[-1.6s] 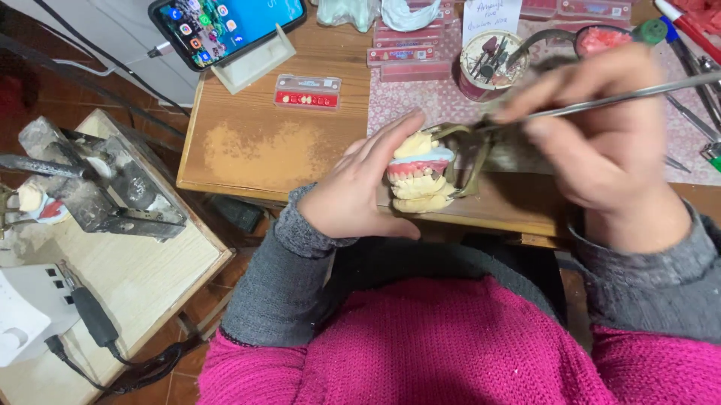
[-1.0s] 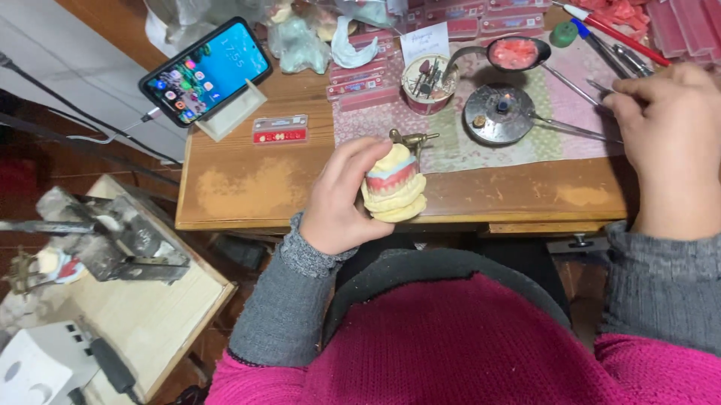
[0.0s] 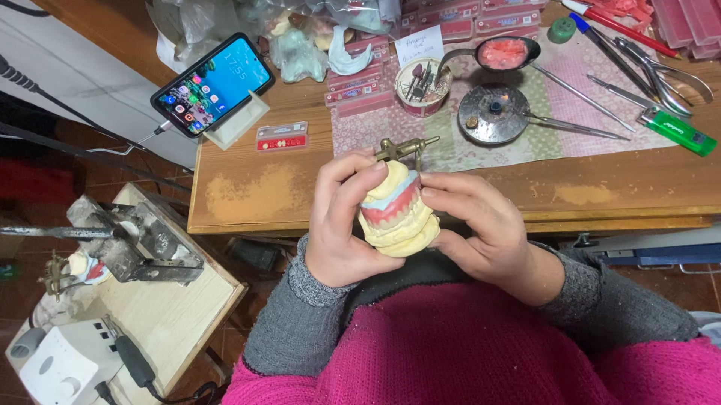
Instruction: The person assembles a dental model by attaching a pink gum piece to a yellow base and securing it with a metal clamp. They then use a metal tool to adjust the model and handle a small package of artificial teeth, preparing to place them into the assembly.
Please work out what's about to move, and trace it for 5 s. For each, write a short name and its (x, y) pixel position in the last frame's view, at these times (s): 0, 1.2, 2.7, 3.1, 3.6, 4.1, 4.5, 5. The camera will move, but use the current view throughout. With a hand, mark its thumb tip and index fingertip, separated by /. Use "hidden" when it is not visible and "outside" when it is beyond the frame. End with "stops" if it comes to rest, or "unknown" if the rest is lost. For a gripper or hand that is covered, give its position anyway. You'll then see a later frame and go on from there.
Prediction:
dental model on brass articulator: (398, 206) (389, 182) (379, 204) stops
left hand: (409, 243)/(382, 169) (400, 250)/(368, 150) (362, 188)/(340, 131) (362, 187)/(341, 132) (364, 187)/(344, 135) (368, 180)/(343, 133) (370, 184)/(346, 136) (369, 186)/(345, 135)
right hand: (425, 235)/(428, 193) (400, 226)/(405, 160) (355, 166)/(352, 146) (353, 165)/(356, 149) (353, 164)/(356, 145) (341, 160)/(347, 140) (346, 159)/(358, 147) (347, 160)/(370, 154)

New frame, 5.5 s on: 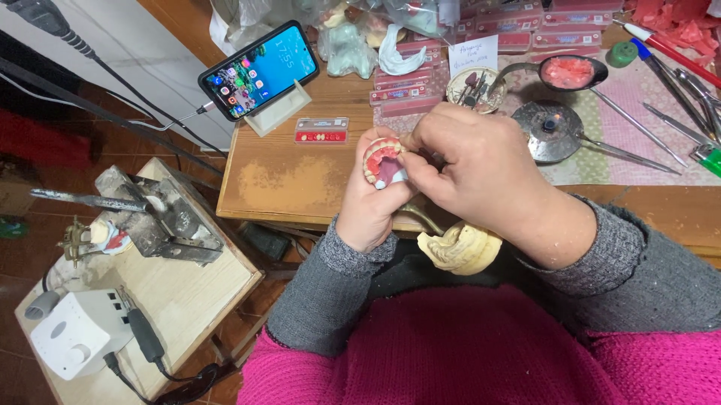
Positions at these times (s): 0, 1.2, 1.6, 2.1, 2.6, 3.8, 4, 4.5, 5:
dental model on brass articulator: (426, 207) (415, 185) (432, 174) (435, 171) (448, 182) (453, 193) (452, 194) (459, 202) (461, 227)
metal wax spatula: (631, 155) (631, 155) (652, 141) (693, 113) outside (679, 63) (672, 73) (644, 102) (621, 163)
left hand: (411, 185)/(394, 135) (401, 171)/(387, 122) (421, 154)/(414, 103) (436, 150)/(417, 104) (462, 162)/(450, 110) (473, 176)/(469, 110) (472, 175)/(466, 110) (480, 183)/(478, 123) (488, 209)/(494, 154)
right hand: (404, 157)/(425, 154) (582, 181)/(590, 175) (626, 175)/(629, 171) (684, 162)/(664, 152) (710, 83)/(678, 75) (695, 52)/(645, 71) (718, 55)/(656, 76) (663, 88)/(618, 103) (671, 147)/(623, 167)

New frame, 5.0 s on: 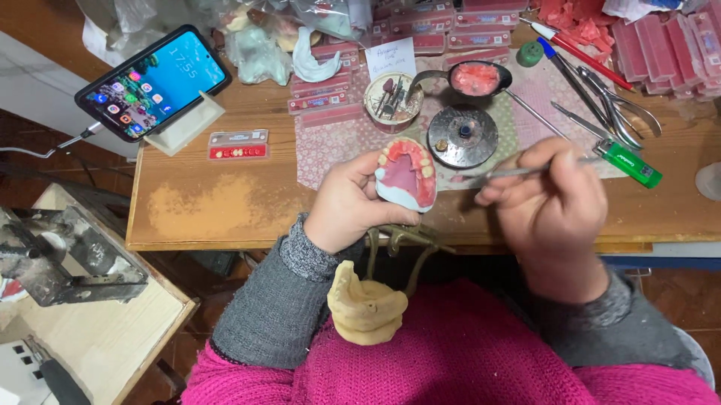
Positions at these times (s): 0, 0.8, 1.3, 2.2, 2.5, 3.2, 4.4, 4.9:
dental model on brass articulator: (389, 239) (389, 251) (384, 249) (367, 186) (368, 180) (376, 179) (374, 195) (375, 194)
metal wax spatula: (524, 170) (494, 192) (514, 178) (534, 150) (540, 141) (553, 156) stops
left hand: (412, 219)/(415, 162) (413, 233)/(419, 174) (409, 229)/(411, 168) (369, 163)/(339, 114) (364, 156)/(323, 108) (370, 162)/(325, 122) (379, 174)/(343, 136) (378, 174)/(342, 134)
right hand: (569, 148)/(531, 170) (522, 185)/(500, 195) (542, 174)/(518, 184) (571, 147)/(569, 136) (548, 151)/(545, 142) (523, 176)/(523, 168) (374, 160)/(379, 148) (369, 163)/(377, 143)

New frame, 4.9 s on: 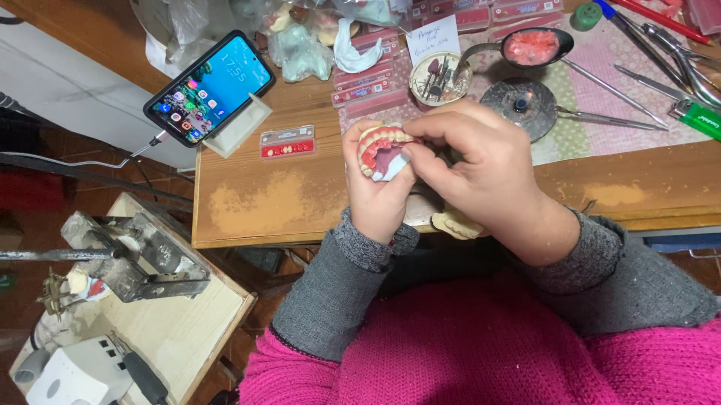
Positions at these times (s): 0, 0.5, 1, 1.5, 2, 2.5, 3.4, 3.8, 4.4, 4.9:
dental model on brass articulator: (415, 180) (415, 180) (416, 179) (417, 179) (419, 174) (421, 202) (440, 209) stops
left hand: (416, 161)/(376, 123) (417, 161)/(378, 123) (417, 161)/(377, 123) (421, 161)/(379, 122) (410, 155)/(369, 120) (424, 179)/(394, 135) (415, 277)/(415, 153) (444, 230)/(411, 169) (451, 228)/(411, 171) (452, 231)/(414, 173)
right hand: (408, 148)/(414, 126) (411, 145)/(413, 131) (412, 144)/(419, 133) (410, 146)/(413, 130) (453, 146)/(456, 84) (440, 246)/(452, 135) (439, 237)/(449, 155) (437, 240)/(471, 177) (445, 242)/(476, 193) (446, 242)/(472, 195)

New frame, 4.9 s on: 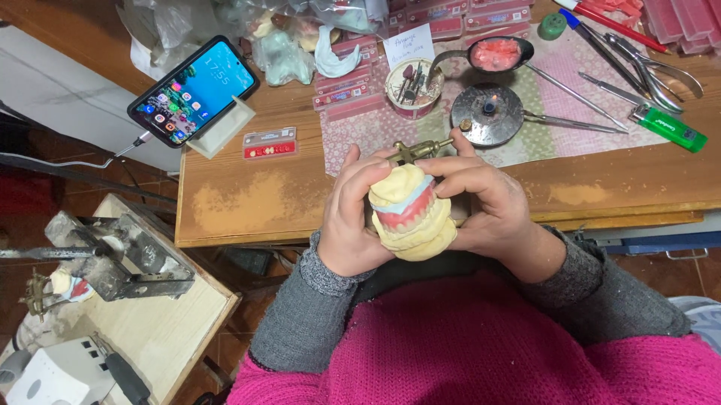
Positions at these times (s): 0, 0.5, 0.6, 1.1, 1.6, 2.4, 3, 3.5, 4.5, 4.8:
dental model on brass articulator: (411, 207) (411, 205) (409, 203) (408, 201) (408, 202) (410, 203) (409, 203) (406, 199) (194, 205) (226, 209)
left hand: (426, 227)/(386, 169) (427, 227)/(383, 166) (426, 226)/(380, 163) (421, 224)/(380, 164) (421, 225)/(383, 163) (422, 228)/(389, 165) (421, 229)/(388, 165) (419, 224)/(381, 162) (248, 213)/(148, 201) (279, 217)/(178, 200)
right hand: (421, 237)/(443, 191) (419, 236)/(447, 184) (419, 235)/(447, 180) (416, 232)/(432, 184) (420, 232)/(430, 185) (423, 234)/(442, 190) (422, 232)/(441, 190) (422, 229)/(452, 180) (290, 242)/(280, 179) (412, 232)/(428, 166)

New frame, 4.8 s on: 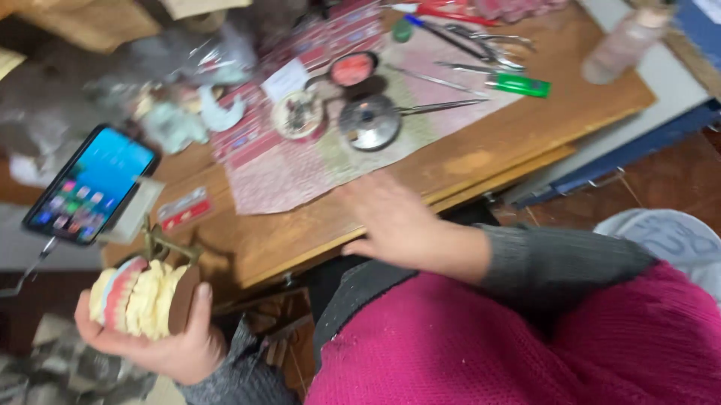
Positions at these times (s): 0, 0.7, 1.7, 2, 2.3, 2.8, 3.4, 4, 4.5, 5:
dental model on brass articulator: (146, 292) (244, 226) (293, 202) (267, 217) (275, 209) (273, 205) stops
metal wax spatula: (442, 107) (442, 107) (428, 140) (411, 120) (419, 108) (443, 111) (442, 120) stops
left hand: (208, 282)/(90, 300) (290, 243)/(196, 208) (265, 227)/(269, 180) (271, 245)/(230, 183) (300, 226)/(230, 187) (293, 222)/(233, 184) (300, 219)/(232, 180) (305, 233)/(224, 180) stops
right hand: (350, 252)/(343, 188) (650, 144)/(669, 143) (392, 166)/(416, 115) (375, 150)/(402, 109) (386, 145)/(409, 98) (440, 113)/(442, 101) (452, 91)/(450, 81) (469, 5)/(459, 9) (369, 72)/(368, 57) (361, 73)/(352, 60)

